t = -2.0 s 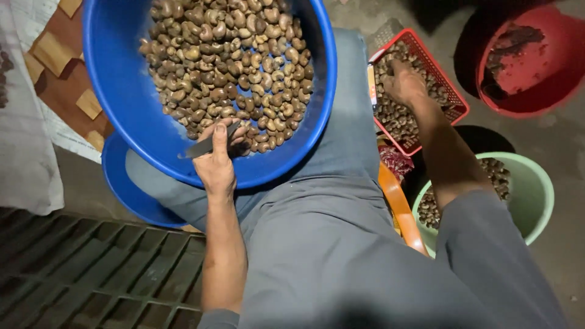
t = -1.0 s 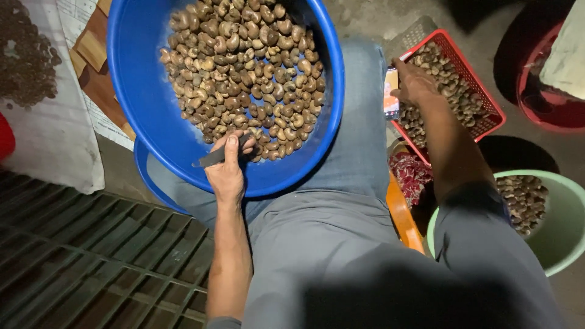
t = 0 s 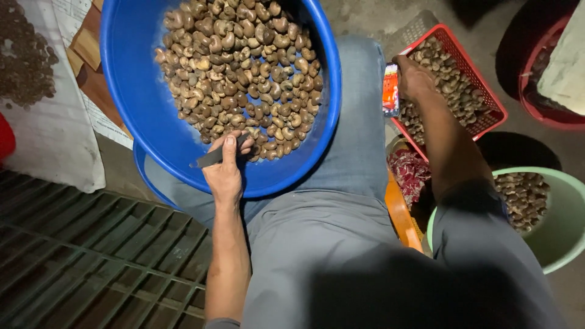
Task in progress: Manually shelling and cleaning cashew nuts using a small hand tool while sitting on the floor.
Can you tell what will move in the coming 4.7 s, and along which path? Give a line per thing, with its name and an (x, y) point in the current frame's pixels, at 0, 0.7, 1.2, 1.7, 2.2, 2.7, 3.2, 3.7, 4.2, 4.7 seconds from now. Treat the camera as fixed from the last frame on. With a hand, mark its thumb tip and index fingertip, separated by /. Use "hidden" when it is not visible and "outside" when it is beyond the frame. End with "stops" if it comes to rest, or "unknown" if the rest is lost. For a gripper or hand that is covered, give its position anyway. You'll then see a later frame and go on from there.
right hand: (404, 81)/(396, 61) (398, 91)/(395, 60) (405, 83)/(394, 58) (409, 88)/(394, 59) (393, 90)/(394, 58) (393, 91)/(395, 58) (405, 82)/(394, 59) (408, 85)/(393, 59) (405, 62)/(401, 42) (343, 25)/(330, 9)

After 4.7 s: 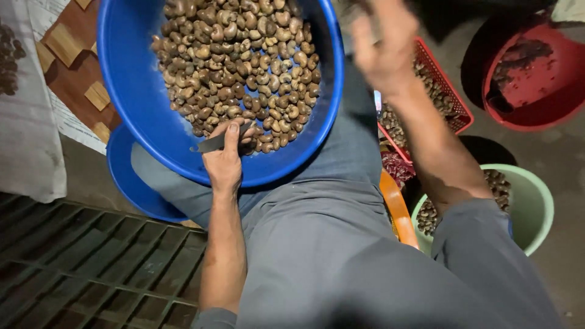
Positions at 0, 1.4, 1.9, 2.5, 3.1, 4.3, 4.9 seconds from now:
small dark metal knife: (222, 139) (206, 138) (213, 142) (212, 142) (218, 145) (218, 145) (214, 147)
left hand: (233, 127)/(240, 121) (212, 126)/(218, 112) (218, 128)/(233, 116) (218, 127)/(231, 114) (224, 128)/(236, 119) (225, 130)/(235, 118) (220, 131)/(231, 117)
right hand: (357, 14)/outside (246, 99)/(243, 82) (251, 123)/(250, 111) (252, 126)/(251, 113) (256, 126)/(254, 116) (253, 126)/(253, 111) (255, 119)/(246, 103)

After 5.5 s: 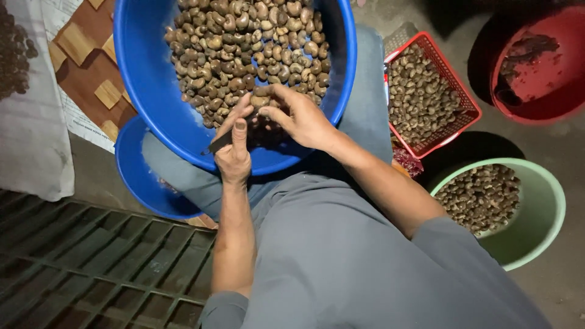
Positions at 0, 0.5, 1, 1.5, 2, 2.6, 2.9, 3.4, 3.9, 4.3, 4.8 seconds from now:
small dark metal knife: (229, 136) (225, 134) (227, 136) (224, 135) (223, 136) stops
left hand: (240, 118)/(252, 105) (235, 118)/(243, 104) (236, 119)/(246, 105) (235, 121)/(244, 106) (235, 121)/(244, 108) (229, 120)/(238, 107) stops

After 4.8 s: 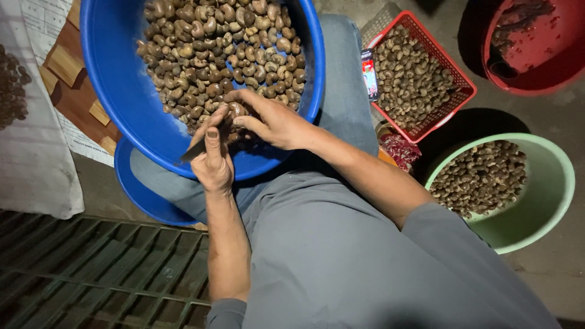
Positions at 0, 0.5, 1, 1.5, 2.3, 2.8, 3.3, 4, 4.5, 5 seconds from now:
handful of brown cashew nuts: (236, 111) (236, 111) (235, 112) (237, 113) (237, 114) (259, 95) hidden hidden hidden hidden
left hand: (212, 128)/(219, 116) (210, 127)/(217, 115) (211, 129)/(220, 117) (216, 130)/(226, 119) (217, 128)/(227, 115) (195, 127)/(208, 114) (194, 126)/(212, 115) (195, 129)/(211, 118) stops
right hand: (239, 117)/(226, 96) (236, 121)/(225, 98) (238, 121)/(225, 101) (236, 124)/(229, 101) (239, 120)/(229, 103) (257, 101)/(252, 88) (468, 133)/(473, 123) (391, 56)/(387, 43) (287, 46)/(289, 40) (279, 59)/(266, 31)

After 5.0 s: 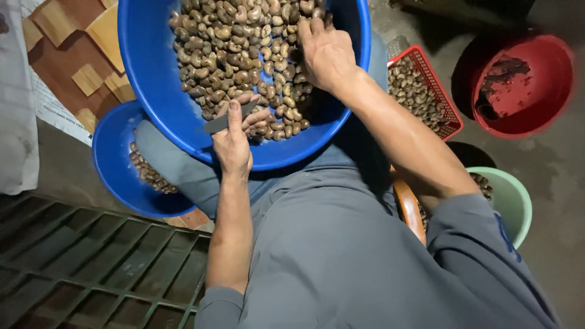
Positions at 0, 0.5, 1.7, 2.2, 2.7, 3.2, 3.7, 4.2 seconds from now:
small dark metal knife: (229, 118) (240, 126) (243, 118) (244, 119) (240, 121) stops
left hand: (232, 106)/(246, 95) (248, 108)/(262, 94) (251, 103)/(261, 92) (254, 103)/(266, 93) (252, 104)/(262, 93) (250, 106)/(261, 94) stops
right hand: (311, 56)/(306, 25) (280, 105)/(278, 91) (277, 103)/(279, 92) (276, 104)/(276, 89) (282, 100)/(280, 95) (281, 97)/(281, 88) (282, 90)/(277, 85) (278, 104)/(274, 91)

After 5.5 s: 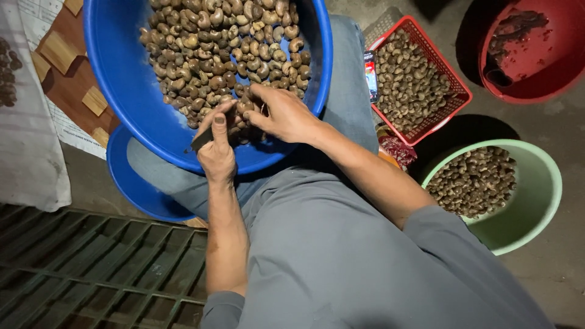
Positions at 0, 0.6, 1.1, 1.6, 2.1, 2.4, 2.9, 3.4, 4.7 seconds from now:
right hand: (253, 113)/(259, 110) (253, 110)/(257, 107) (252, 106)/(254, 103) (250, 103)/(255, 102) (250, 106)/(254, 101) (250, 107)/(253, 98) (247, 100)/(245, 95) (247, 106)/(245, 94) (246, 111)/(242, 98)

